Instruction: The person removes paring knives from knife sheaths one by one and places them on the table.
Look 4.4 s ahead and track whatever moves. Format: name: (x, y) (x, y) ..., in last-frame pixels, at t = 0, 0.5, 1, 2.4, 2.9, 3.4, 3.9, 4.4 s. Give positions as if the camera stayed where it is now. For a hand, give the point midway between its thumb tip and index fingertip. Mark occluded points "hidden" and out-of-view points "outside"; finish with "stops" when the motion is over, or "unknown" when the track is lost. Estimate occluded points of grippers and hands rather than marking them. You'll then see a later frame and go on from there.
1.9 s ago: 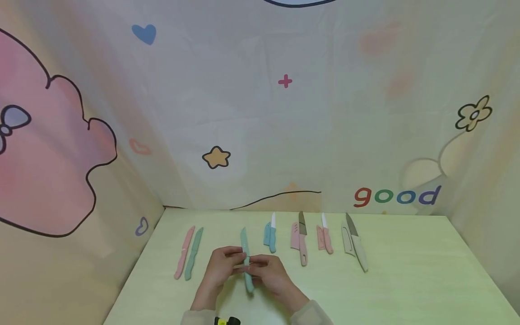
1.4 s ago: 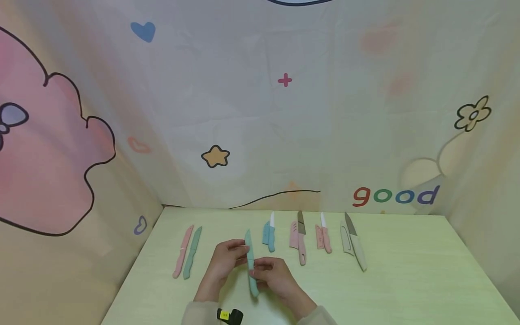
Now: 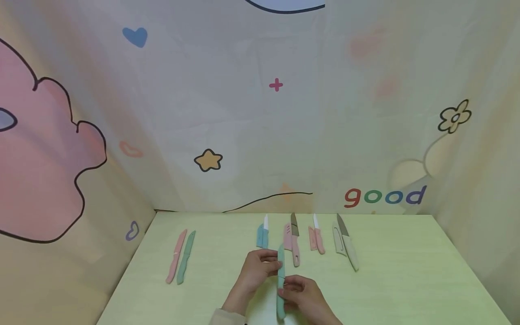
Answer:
mint green paring knife: (281, 292) (288, 293) (294, 295) stops
mint green knife sheath: (281, 262) (289, 265) (294, 268) stops
left hand: (281, 252) (288, 255) (294, 260) stops
right hand: (279, 278) (286, 282) (291, 287) (294, 288) stops

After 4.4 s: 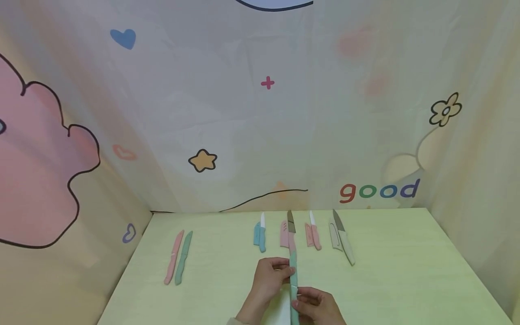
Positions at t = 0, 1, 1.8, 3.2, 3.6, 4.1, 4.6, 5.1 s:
mint green paring knife: (294, 294) (293, 295) (292, 299) (289, 308) (290, 309) (295, 305) (297, 298) (298, 293)
mint green knife sheath: (293, 267) (292, 266) (291, 264) (287, 261) (286, 262) (283, 268) (288, 278) (290, 285)
left hand: (293, 259) (291, 256) (291, 255) (287, 252) (286, 252) (284, 258) (288, 268) (290, 274)
right hand: (291, 288) (292, 291) (289, 295) (289, 306) (290, 309) (292, 303) (293, 296) (294, 290)

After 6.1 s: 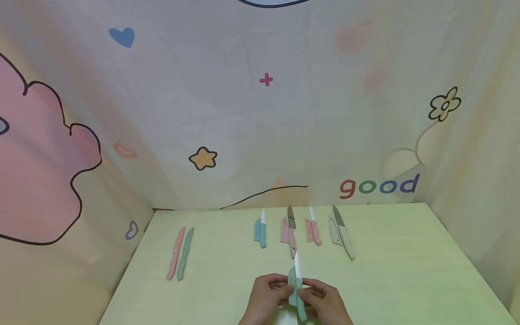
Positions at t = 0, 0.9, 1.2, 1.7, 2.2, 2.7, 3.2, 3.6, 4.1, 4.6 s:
mint green paring knife: (299, 282) (298, 282) (293, 280) (289, 277) (279, 269) (266, 260) (254, 248) (248, 242) (243, 235) (241, 232)
mint green knife sheath: (292, 286) (291, 288) (287, 285) (282, 282) (273, 275) (261, 266) (248, 255) (242, 246) (239, 237) (237, 232)
left hand: (292, 276) (291, 277) (288, 273) (284, 273) (273, 266) (261, 257) (250, 247) (243, 240) (240, 234) (238, 230)
right hand: (297, 277) (295, 277) (291, 275) (289, 273) (280, 266) (268, 257) (257, 247) (250, 241) (246, 236) (242, 232)

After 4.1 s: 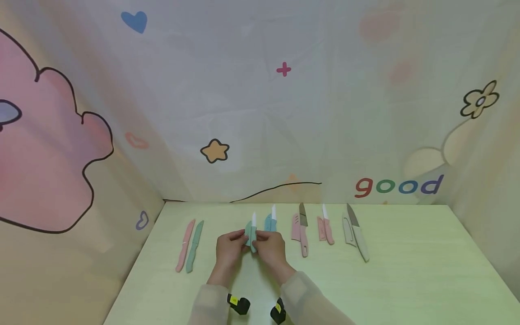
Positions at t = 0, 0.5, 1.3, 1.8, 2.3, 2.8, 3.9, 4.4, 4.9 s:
left hand: (250, 229) (247, 226) (247, 224) (246, 222) (247, 221) (245, 221) (209, 233) (202, 234) (204, 234)
right hand: (256, 232) (252, 228) (255, 234) (252, 231) (252, 230) (253, 228) (231, 243) (216, 247) (208, 247)

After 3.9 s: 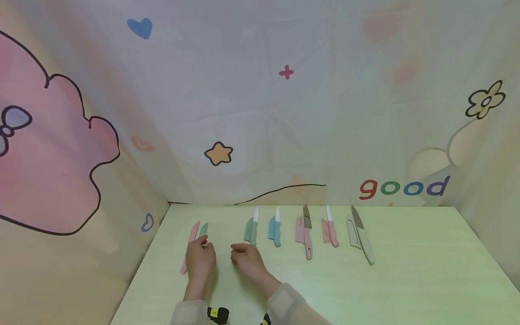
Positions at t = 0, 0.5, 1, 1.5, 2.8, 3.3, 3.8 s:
mint green paring knife: hidden (199, 247) (200, 247) (203, 250) (216, 258) (230, 261) (238, 262)
mint green knife sheath: (203, 231) (202, 233) (203, 233) (207, 236) (213, 237) (227, 240) (237, 240)
left hand: (213, 235) (206, 236) (208, 236) (207, 237) (218, 243) (231, 247) (240, 247)
right hand: (235, 245) (220, 249) (212, 249) (213, 247) (225, 248) (234, 254) (241, 256)

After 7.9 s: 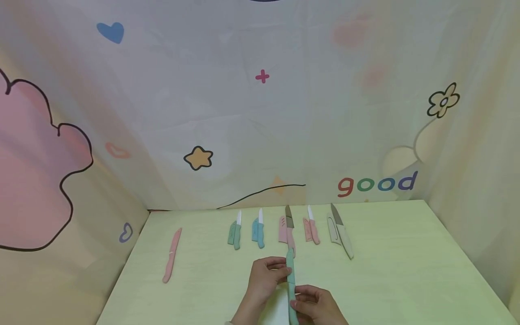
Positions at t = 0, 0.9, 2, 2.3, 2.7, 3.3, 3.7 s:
mint green paring knife: (292, 291) (292, 292) (289, 296) (288, 298) (289, 301) stops
mint green knife sheath: (290, 266) (290, 268) (285, 260) (284, 259) (284, 260) (280, 257) (277, 257)
left hand: (290, 258) (290, 259) (285, 253) (284, 251) (283, 252) (280, 249) (277, 250)
right hand: (290, 287) (290, 290) (288, 298) (288, 300) (288, 302) (289, 308) (291, 306)

